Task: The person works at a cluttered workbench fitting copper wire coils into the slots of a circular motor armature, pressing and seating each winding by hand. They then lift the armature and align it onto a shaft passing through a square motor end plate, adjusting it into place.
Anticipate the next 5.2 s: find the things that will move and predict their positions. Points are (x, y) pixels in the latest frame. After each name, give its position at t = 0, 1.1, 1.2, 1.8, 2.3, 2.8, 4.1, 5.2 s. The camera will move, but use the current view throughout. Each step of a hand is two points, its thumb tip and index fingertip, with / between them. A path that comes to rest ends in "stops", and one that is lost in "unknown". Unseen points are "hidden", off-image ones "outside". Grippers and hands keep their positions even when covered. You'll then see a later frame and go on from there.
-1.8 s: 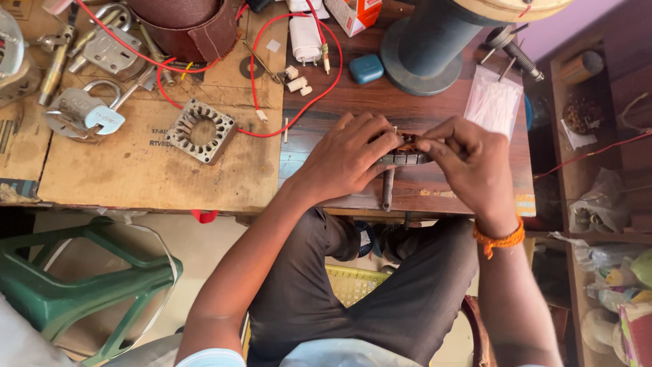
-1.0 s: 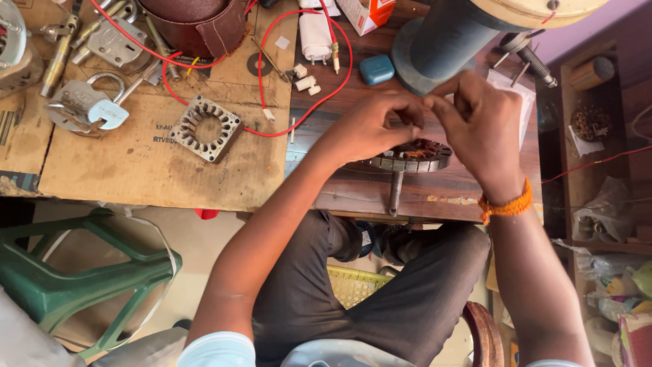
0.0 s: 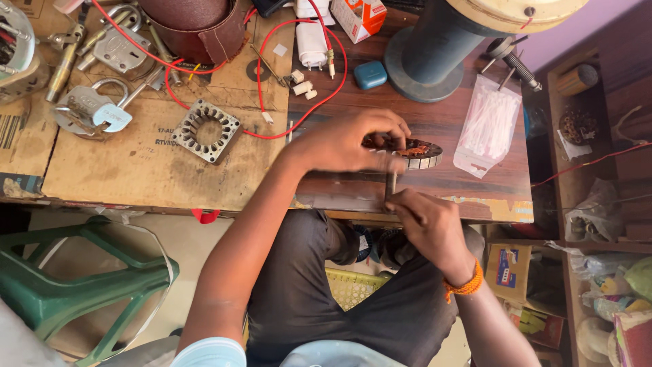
thin copper winding wire: (388, 202) (417, 115) (411, 114) (410, 139) (387, 192) (441, 187) (405, 115) (406, 196)
left hand: (403, 168)/(401, 147) (393, 171)/(399, 149) (398, 177)/(398, 149) (400, 141)/(405, 138) (399, 145)/(401, 143) (405, 171)/(411, 145) (405, 133)/(394, 96) (408, 181)/(421, 149)
right hand: (396, 209)/(390, 203) (423, 115)/(427, 112) (418, 114)/(421, 110) (417, 136)/(425, 130) (390, 198)/(392, 193) (449, 191)/(448, 183) (409, 114)/(416, 108) (413, 197)/(414, 194)

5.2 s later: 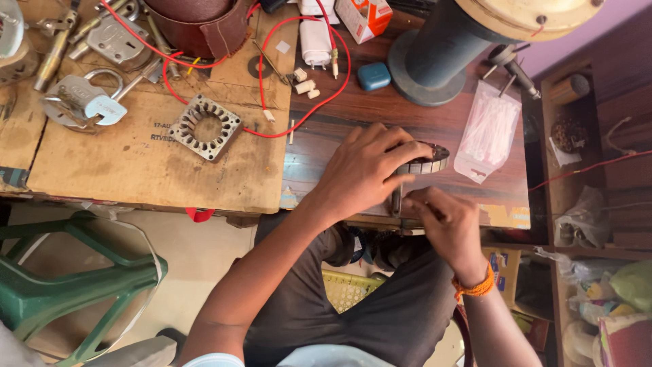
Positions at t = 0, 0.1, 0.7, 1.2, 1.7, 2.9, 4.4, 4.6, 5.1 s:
thin copper winding wire: (405, 200) (421, 193) (430, 178) (433, 136) (415, 125) (391, 199) (422, 124) (423, 119) (424, 148)
left hand: (410, 186)/(425, 153) (408, 176)/(427, 149) (399, 175)/(407, 148) (398, 175)/(404, 152) (423, 141)/(413, 119) (404, 152)/(408, 149) (410, 178)/(418, 155) (421, 169)/(418, 116) (405, 152)/(412, 147)
right hand: (413, 201)/(414, 198) (429, 195)/(427, 190) (436, 179)/(439, 176) (439, 139)/(443, 132) (427, 122)/(428, 116) (400, 201)/(397, 197) (428, 120)/(432, 116) (427, 121)/(432, 114) (431, 145)/(442, 145)

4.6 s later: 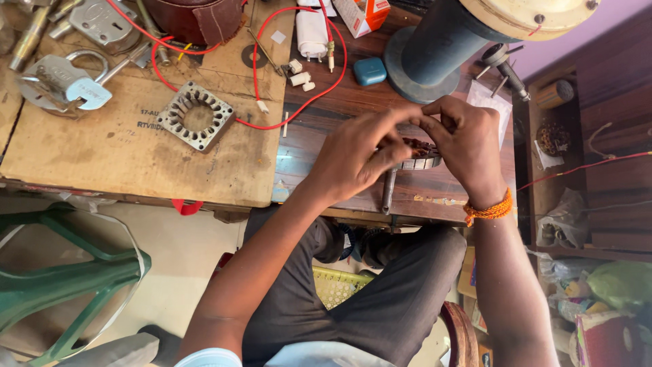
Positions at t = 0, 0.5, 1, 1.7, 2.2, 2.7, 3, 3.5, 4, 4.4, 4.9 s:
thin copper winding wire: (417, 115) (417, 145) (383, 192) (446, 177) (419, 124) (414, 120) (410, 165) (393, 199) (434, 187) (428, 160) (417, 121)
left hand: (414, 165)/(413, 112) (398, 148)/(405, 143) (402, 154)/(407, 143) (396, 172)/(410, 143) (399, 169)/(411, 142) (408, 136)/(408, 129) (395, 144)/(403, 143) (411, 179)/(423, 147) (401, 173)/(414, 147) (397, 172)/(411, 144) (408, 176)/(410, 142)
right hand: (421, 118)/(426, 111) (425, 141)/(436, 141) (389, 198)/(391, 196) (454, 182)/(458, 178) (426, 123)/(429, 119) (421, 120)/(427, 113) (419, 170)/(424, 163) (401, 202)/(398, 198) (441, 188)/(444, 185) (433, 161)/(438, 157) (423, 118)/(428, 111)

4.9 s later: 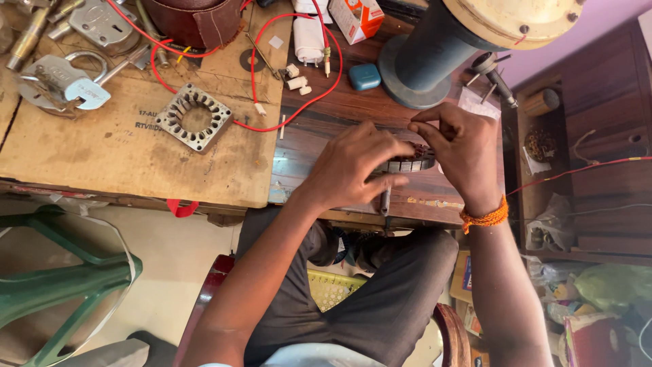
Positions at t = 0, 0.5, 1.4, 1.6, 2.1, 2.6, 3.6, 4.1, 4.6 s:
thin copper winding wire: (410, 125) (403, 145) (403, 192) (421, 190) (429, 156) (404, 122) (389, 163) (383, 174) (405, 182)
left hand: (401, 179)/(403, 146) (404, 146)/(411, 141) (404, 190)/(417, 152) (397, 178)/(416, 151) (389, 169)/(398, 143) (400, 173)/(395, 145) (392, 146)/(399, 142) (388, 147)/(394, 142) (395, 157)/(401, 144)
right hand: (416, 123)/(420, 116) (411, 141)/(420, 136) (416, 194)/(414, 191) (427, 192)/(430, 186) (436, 158)/(440, 153) (411, 119)/(414, 115) (393, 166)/(403, 162) (387, 175)/(391, 172) (409, 182)/(414, 184)

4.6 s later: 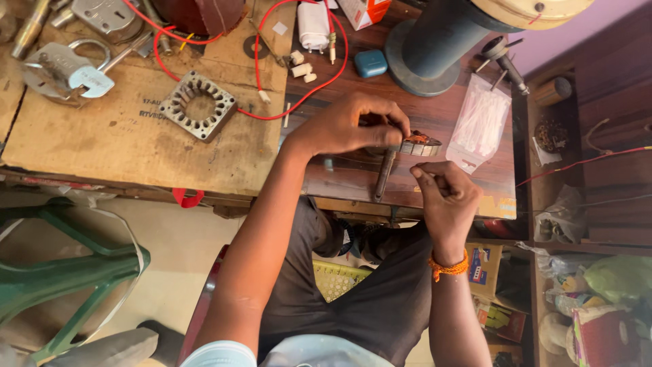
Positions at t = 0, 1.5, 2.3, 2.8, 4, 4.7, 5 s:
thin copper winding wire: (413, 169) (416, 111) (401, 159) (415, 162) (430, 130) (414, 122) (418, 151)
left hand: (402, 143)/(409, 130) (410, 150)/(404, 118) (398, 137)/(409, 128) (399, 135)/(408, 126) (404, 158)/(404, 136) (413, 131)/(423, 119) (408, 136)/(416, 130)
right hand: (416, 170)/(421, 172) (423, 109)/(427, 105) (404, 162)/(413, 157) (420, 163)/(422, 162) (437, 132)/(441, 129) (416, 118)/(428, 114) (420, 151)/(430, 143)

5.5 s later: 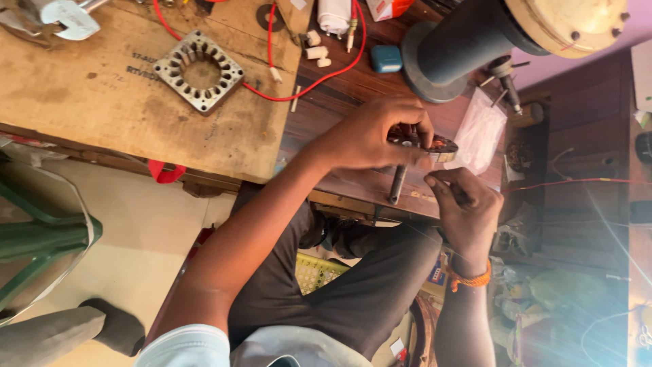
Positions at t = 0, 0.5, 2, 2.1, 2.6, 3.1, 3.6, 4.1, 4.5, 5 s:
round slotted motor armature with copper coils and shaft: (414, 145) (415, 147) (403, 152) (404, 152) (413, 150) (413, 150) (409, 151) (409, 150) (401, 153) (405, 150)
thin copper winding wire: (426, 177) (449, 176) (413, 160) (412, 165) (405, 181) (434, 180) (437, 141) (423, 123) (414, 148) (412, 177)
left hand: (429, 167)/(426, 142) (418, 167)/(428, 143) (406, 146)/(418, 137) (406, 147)/(419, 137) (412, 156)/(414, 141) (407, 167)/(425, 142) (402, 169)/(416, 144) (424, 127)/(412, 109) (409, 145)/(419, 136) (407, 145)/(413, 140)
right hand: (432, 180)/(438, 180) (457, 179)/(460, 173) (419, 164)/(430, 157) (417, 169)/(426, 162) (404, 184)/(409, 183) (437, 181)/(441, 176) (444, 142)/(449, 137) (426, 125)/(434, 119) (424, 149)/(437, 145) (416, 179)/(422, 179)

